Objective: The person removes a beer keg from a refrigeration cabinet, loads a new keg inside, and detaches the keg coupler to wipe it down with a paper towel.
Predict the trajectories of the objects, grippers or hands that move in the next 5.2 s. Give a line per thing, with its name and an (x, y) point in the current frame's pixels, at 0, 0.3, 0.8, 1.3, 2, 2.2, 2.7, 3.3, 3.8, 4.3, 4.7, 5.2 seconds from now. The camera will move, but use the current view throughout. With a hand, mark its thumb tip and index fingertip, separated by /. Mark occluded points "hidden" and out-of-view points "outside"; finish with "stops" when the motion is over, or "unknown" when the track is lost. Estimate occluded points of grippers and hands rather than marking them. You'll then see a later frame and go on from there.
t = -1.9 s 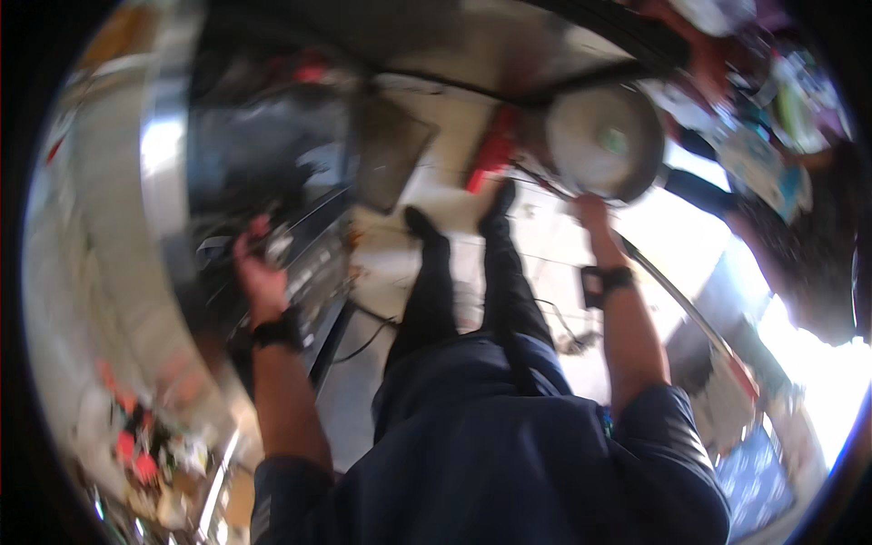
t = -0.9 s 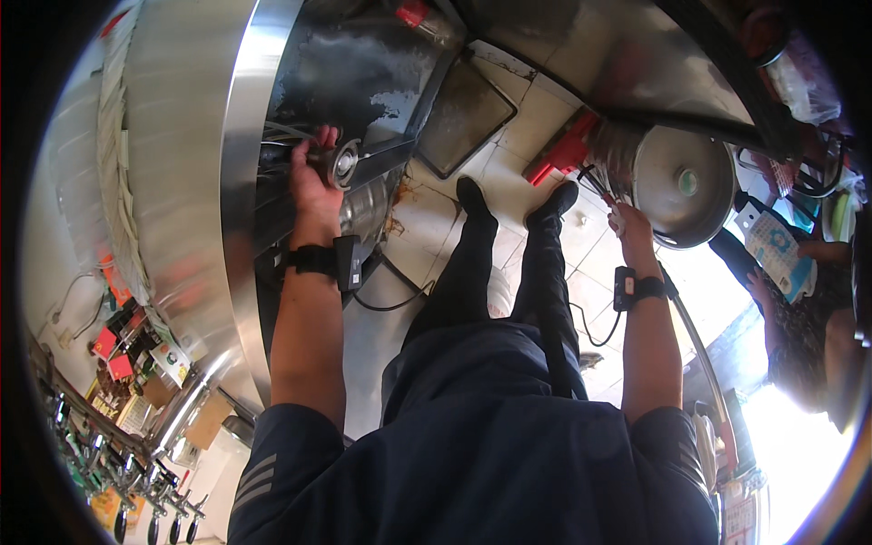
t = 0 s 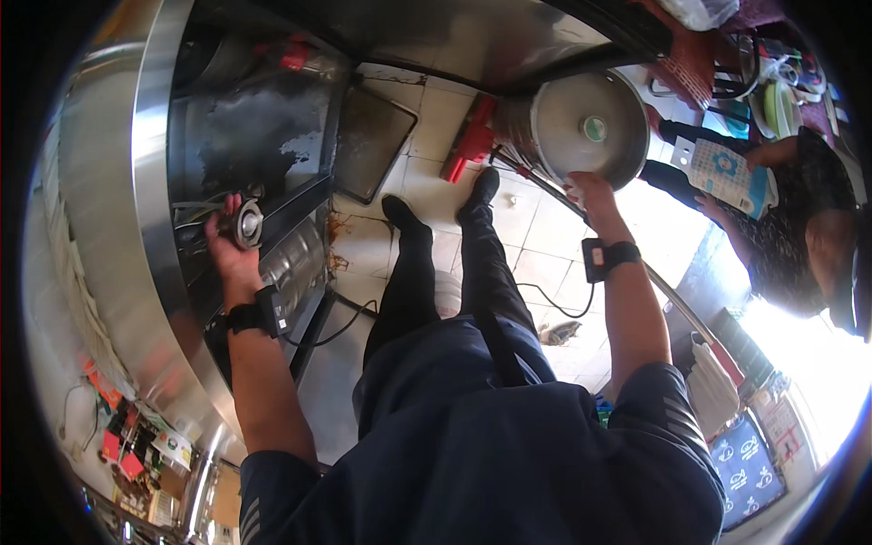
metal keg coupler with hose: (245, 223) (251, 218) (253, 217) (256, 215) (258, 218) (259, 217) (259, 218) (250, 209) (261, 211) (260, 199) stops
crumpled white paper towel: (574, 192) (575, 231) (561, 228) (559, 229) (555, 230) (557, 230) (553, 229) (317, 204) hidden hidden hidden hidden
left hand: (214, 211)/(225, 197) (214, 215)/(224, 202) (220, 202)/(228, 197) (222, 200)/(229, 197) (225, 202)/(230, 200) (225, 202)/(231, 200) (224, 203)/(231, 196) (226, 202)/(233, 188) (233, 207)/(241, 191) (195, 217)/(197, 212) (187, 207)/(195, 202) (187, 207)/(190, 199)
right hand: (575, 172)/(567, 172) (563, 213)/(563, 215) (562, 212)/(559, 213) (558, 214)/(556, 214) (556, 212)/(553, 213) (555, 214)/(553, 213) (550, 212)/(549, 214) (310, 208)/(322, 201) (245, 221)/(269, 209) (253, 210)/(270, 196) (253, 208)/(276, 193) (252, 208)/(277, 190)

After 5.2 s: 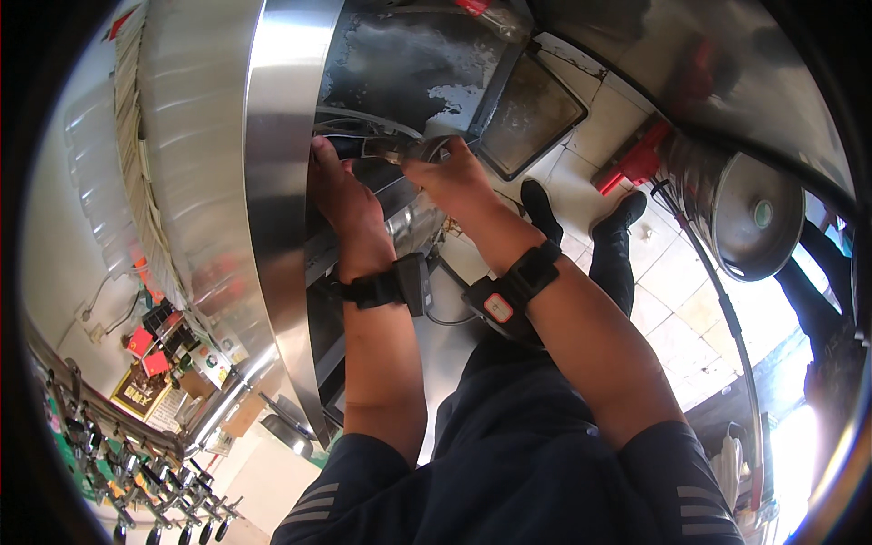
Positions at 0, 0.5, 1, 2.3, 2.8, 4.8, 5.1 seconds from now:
crumpled white paper towel: hidden hidden hidden (532, 184) (431, 171) (431, 157) (501, 146)
left hand: (317, 136)/(320, 125) (325, 138)/(312, 133) (328, 136)/(323, 132) (380, 130)/(400, 115) (380, 132)/(399, 116) (381, 129)/(407, 110) (391, 128)/(406, 117)
right hand: (405, 163)/(436, 147) (407, 162)/(437, 142) (416, 155)/(439, 137) (532, 162)/(532, 158) (449, 163)/(444, 136) (442, 153)/(445, 147) (503, 139)/(509, 134)

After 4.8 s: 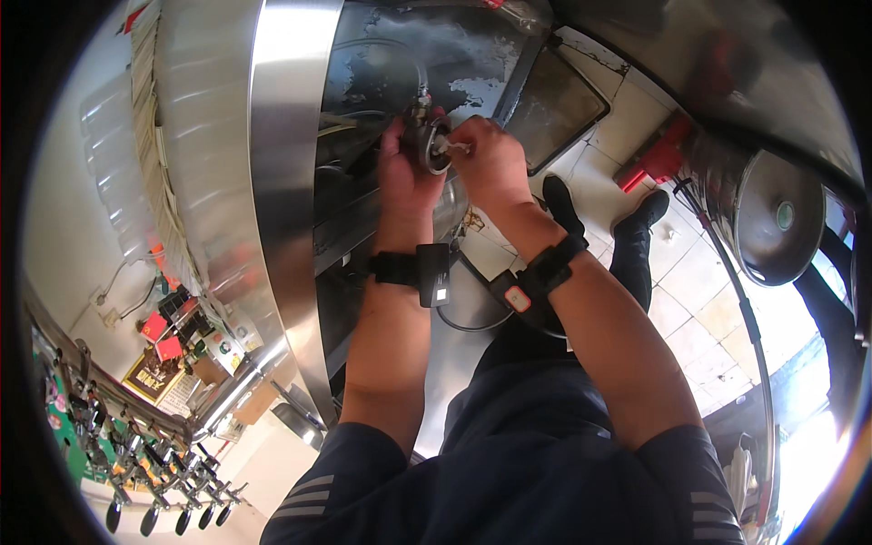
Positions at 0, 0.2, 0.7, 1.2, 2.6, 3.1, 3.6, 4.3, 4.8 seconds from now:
metal keg coupler with hose: (429, 142) (438, 143) (430, 145) (428, 149) (416, 138) (428, 140) (433, 168) (436, 163) (438, 159)
crumpled white paper towel: (448, 146) (520, 136) (606, 175) (618, 198) hidden (664, 224) (603, 239) (602, 226) (594, 210)
left hand: (398, 118)/(424, 99) (408, 116)/(423, 106) (404, 119)/(420, 109) (403, 123)/(422, 107) (409, 125)/(413, 110) (394, 124)/(410, 114) (400, 143)/(420, 128) (401, 139)/(414, 120) (403, 136)/(415, 118)
right hand: (460, 141)/(463, 135) (522, 129)/(528, 125) (610, 165)/(614, 166) (627, 192)/(624, 186) (650, 213)/(646, 215) (682, 227)/(673, 224) (614, 235)/(610, 238) (614, 221)/(610, 223) (602, 205)/(602, 202)

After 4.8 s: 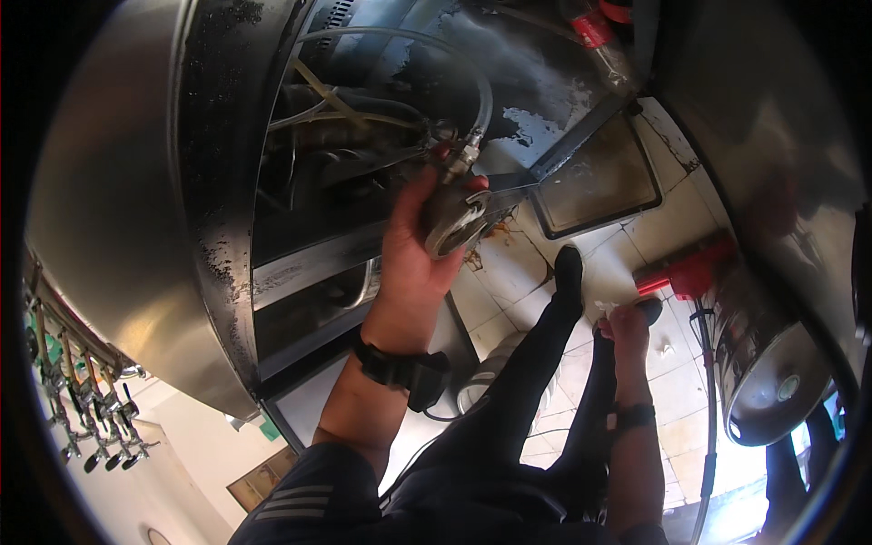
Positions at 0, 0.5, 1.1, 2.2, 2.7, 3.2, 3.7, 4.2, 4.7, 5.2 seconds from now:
metal keg coupler with hose: (455, 215) (461, 215) (453, 218) (464, 213) (460, 210) (455, 205) (465, 210) (472, 208) (465, 208) (439, 200)
right hand: (615, 309)/(616, 304) (625, 282)/(623, 281) (671, 314)/(689, 316) (598, 294)/(596, 293) (618, 326)/(616, 324) (626, 332)/(625, 328) (629, 334)/(628, 334) (662, 363)/(662, 358) (710, 473)/(728, 461) (697, 483)/(716, 475)

